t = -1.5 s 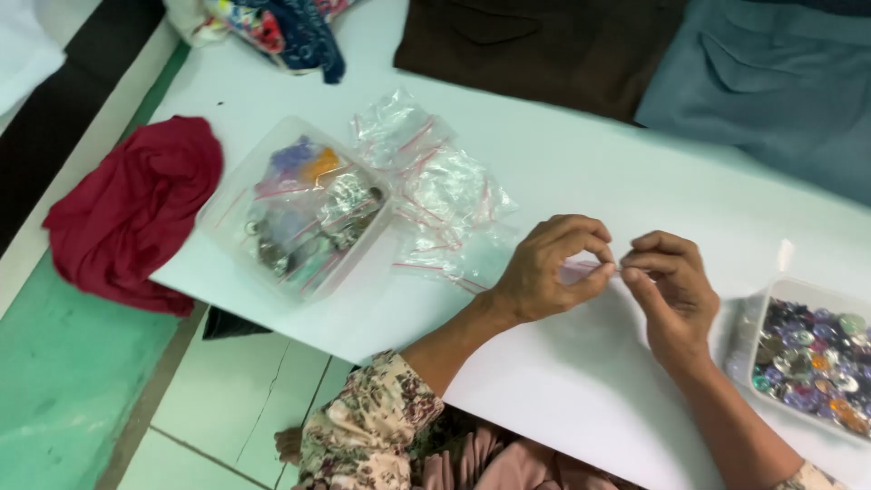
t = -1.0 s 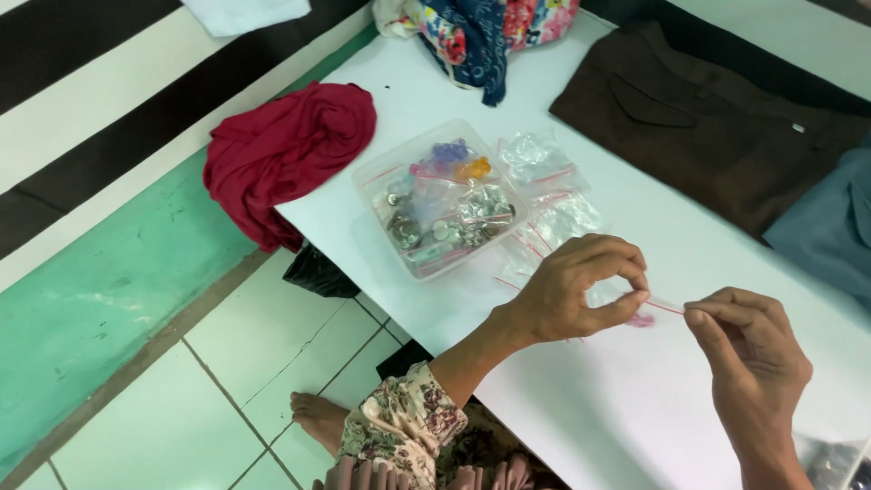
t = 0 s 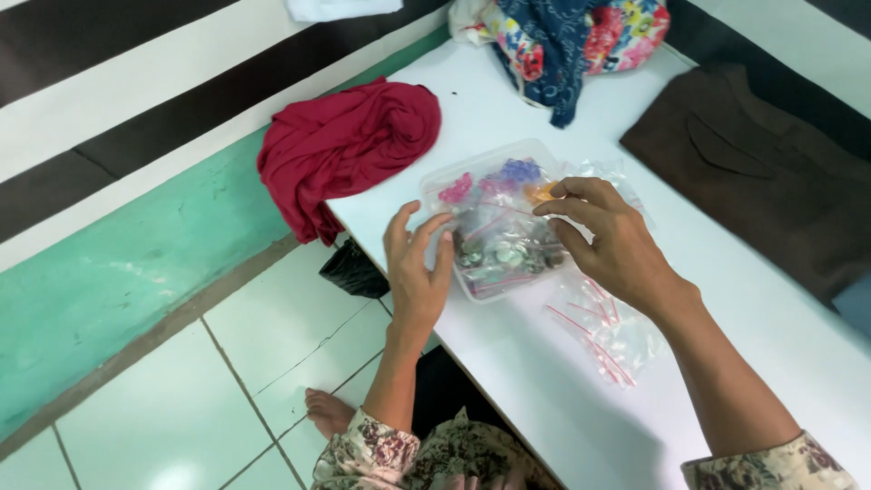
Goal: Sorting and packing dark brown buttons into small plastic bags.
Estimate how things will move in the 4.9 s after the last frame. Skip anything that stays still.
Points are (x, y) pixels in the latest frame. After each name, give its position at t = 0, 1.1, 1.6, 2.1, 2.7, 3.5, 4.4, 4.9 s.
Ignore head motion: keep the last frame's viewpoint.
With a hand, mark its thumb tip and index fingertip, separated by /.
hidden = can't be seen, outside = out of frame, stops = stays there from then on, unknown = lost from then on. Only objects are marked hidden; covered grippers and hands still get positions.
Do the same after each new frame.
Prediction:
left hand: (446, 234)/(449, 216) outside outside outside outside outside outside outside
right hand: (556, 225)/(543, 210) outside outside outside outside outside outside outside

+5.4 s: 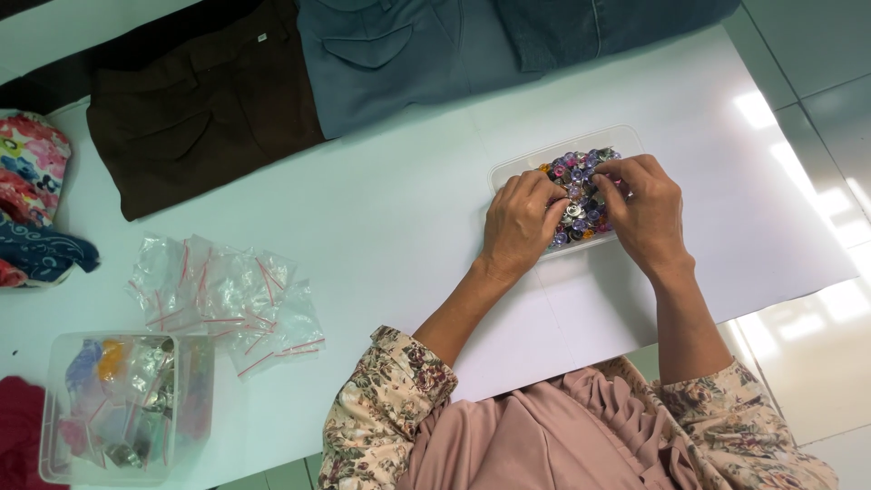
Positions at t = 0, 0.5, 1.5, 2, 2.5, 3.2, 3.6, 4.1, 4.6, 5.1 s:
dark brown button: hidden (441, 202) (401, 226) (402, 222) stops
dark brown button: hidden (464, 197) (412, 225) (413, 219) stops
dark brown button: hidden hidden hidden hidden hidden hidden hidden hidden (526, 217) (412, 242)
dark brown button: hidden hidden hidden hidden hidden hidden hidden hidden (539, 216) (473, 234)
left hand: (564, 204)/(559, 198) (438, 209)/(431, 205) (400, 232)/(394, 226) (449, 215)/(446, 204) (567, 178)/(565, 169) (558, 188)/(556, 179) (563, 181)/(559, 176) (542, 176)/(543, 173) (515, 225)/(518, 216) (402, 251)/(400, 246)
right hand: (601, 174)/(601, 172) (465, 196)/(464, 189) (416, 225)/(410, 216) (469, 253)/(457, 235) (602, 190)/(595, 177) (590, 195)/(592, 185) (584, 192)/(578, 181) (577, 180)/(577, 169) (550, 233)/(543, 217) (475, 237)/(468, 228)

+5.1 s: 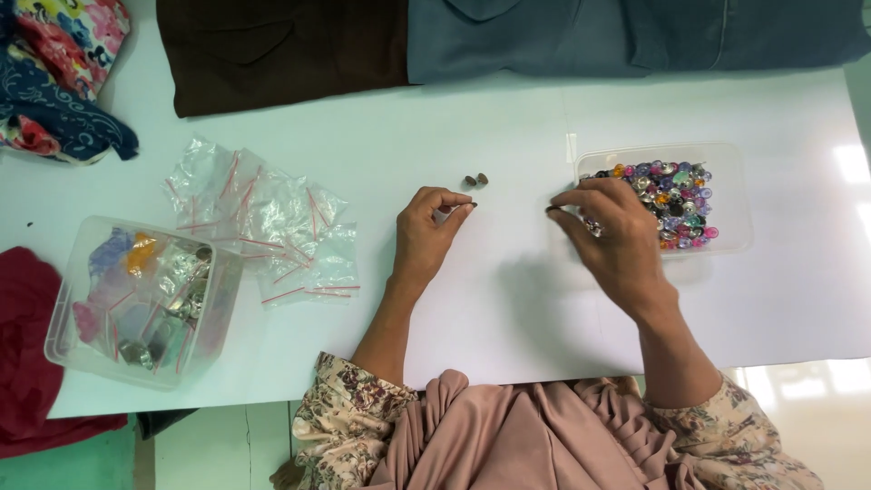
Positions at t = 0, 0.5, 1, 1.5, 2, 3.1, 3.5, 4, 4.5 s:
dark brown button: (550, 208) (479, 204) stops
dark brown button: hidden hidden hidden hidden hidden hidden hidden (536, 225) (479, 234)
dark brown button: hidden hidden hidden hidden hidden hidden hidden (575, 218) (487, 232)
left hand: (468, 209)/(467, 203) (466, 207)/(457, 207) (471, 204)/(459, 195) (536, 209)/(536, 199) (586, 198)/(585, 199) (589, 209)/(585, 206) (590, 209)/(585, 206) (530, 229)/(527, 226) (472, 235)/(467, 233)
right hand: (557, 211)/(555, 199) (482, 205)/(482, 199) (483, 203)/(482, 185) (558, 231)/(548, 221) (615, 224)/(616, 213) (624, 201)/(627, 191) (611, 234)/(608, 223) (587, 219)/(588, 210) (495, 228)/(495, 225)

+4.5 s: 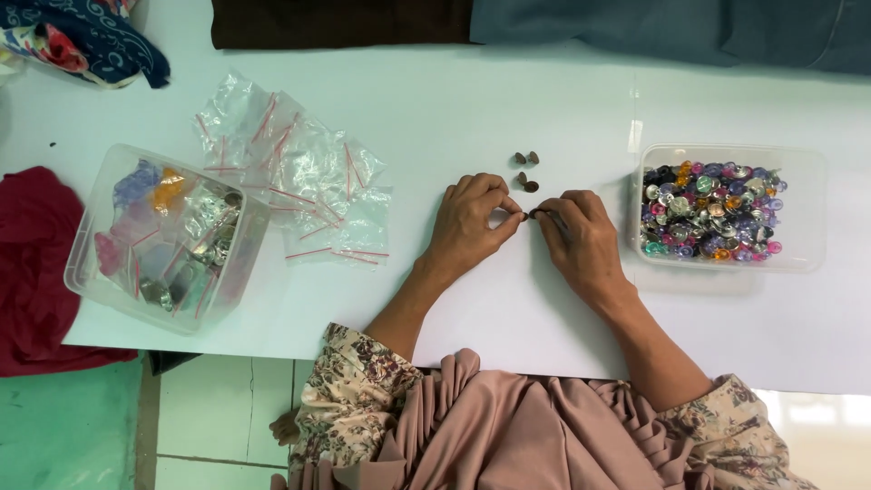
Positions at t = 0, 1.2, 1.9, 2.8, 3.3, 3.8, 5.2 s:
dark brown button: hidden hidden hidden (541, 237) (520, 241) (520, 237) (518, 229)
dark brown button: hidden hidden hidden (594, 245) (533, 237) (532, 236) (539, 227)
left hand: (518, 215)/(512, 213) (643, 230)/(649, 220) (645, 225)/(646, 219) (542, 244)/(533, 241) (515, 243)/(505, 240) (524, 241)/(512, 236) (654, 205)/(668, 194)
right hand: (544, 211)/(545, 208) (688, 222)/(688, 214) (667, 219)/(665, 218) (612, 250)/(614, 239) (546, 234)/(545, 229) (546, 236)/(546, 227) (704, 223)/(703, 207)

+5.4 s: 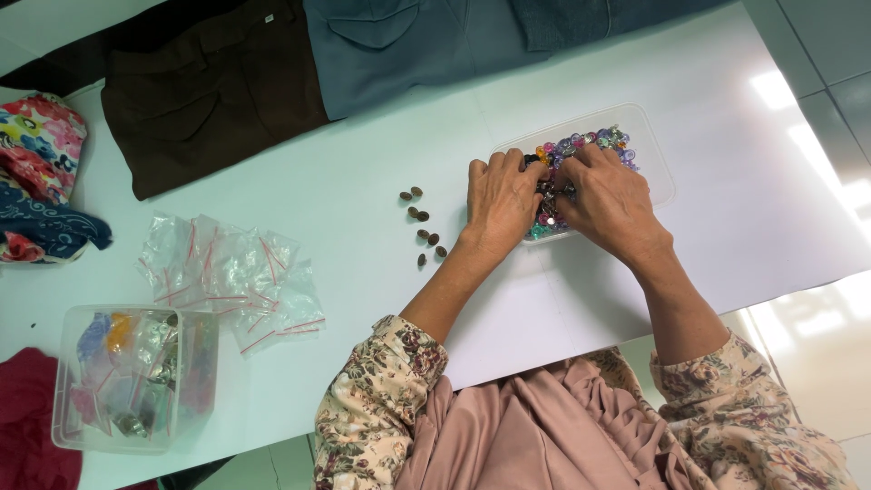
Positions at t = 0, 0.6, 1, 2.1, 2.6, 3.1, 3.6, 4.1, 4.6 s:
left hand: (535, 198)/(543, 178) (530, 196)/(533, 183) (557, 207)/(563, 193) (521, 216)/(533, 194) (554, 186)/(568, 154) (565, 199)/(562, 178) (533, 162)/(560, 142) (538, 156)/(556, 141) (524, 170)/(553, 141)
right hand: (561, 200)/(564, 190) (583, 189)/(587, 186) (590, 186)/(592, 192) (532, 223)/(528, 209) (599, 178)/(592, 160) (631, 178)/(609, 142) (584, 201)/(545, 184) (597, 155)/(574, 140) (636, 158)/(595, 144)

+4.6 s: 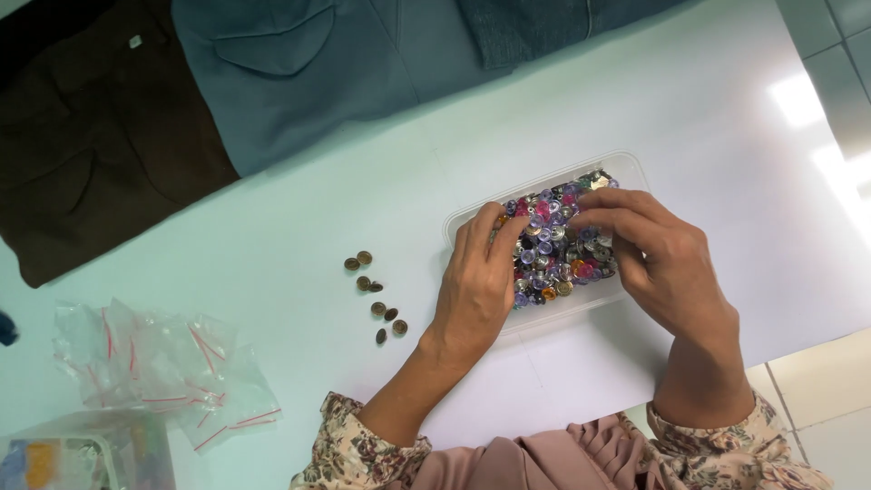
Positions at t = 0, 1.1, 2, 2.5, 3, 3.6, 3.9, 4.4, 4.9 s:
dark brown button: hidden hidden hidden hidden (293, 274) (337, 242) (338, 242) (305, 298) (296, 321)
dark brown button: hidden hidden hidden hidden (364, 336) (351, 239) (355, 236) (316, 292) (311, 315)
left hand: (489, 246)/(522, 220) (565, 269)/(549, 252) (555, 263)/(548, 246) (574, 279)/(560, 256) (301, 279)/(300, 258) (345, 244)/(333, 234) (348, 245)/(335, 233) (305, 294)/(301, 287) (247, 467)/(241, 458)
right hand: (625, 236)/(574, 225) (624, 214)/(600, 204) (569, 226)/(587, 224) (583, 219)/(580, 216) (366, 337)/(373, 317) (354, 230)/(362, 227) (357, 228)/(358, 221) (326, 279)/(308, 278) (266, 434)/(249, 420)

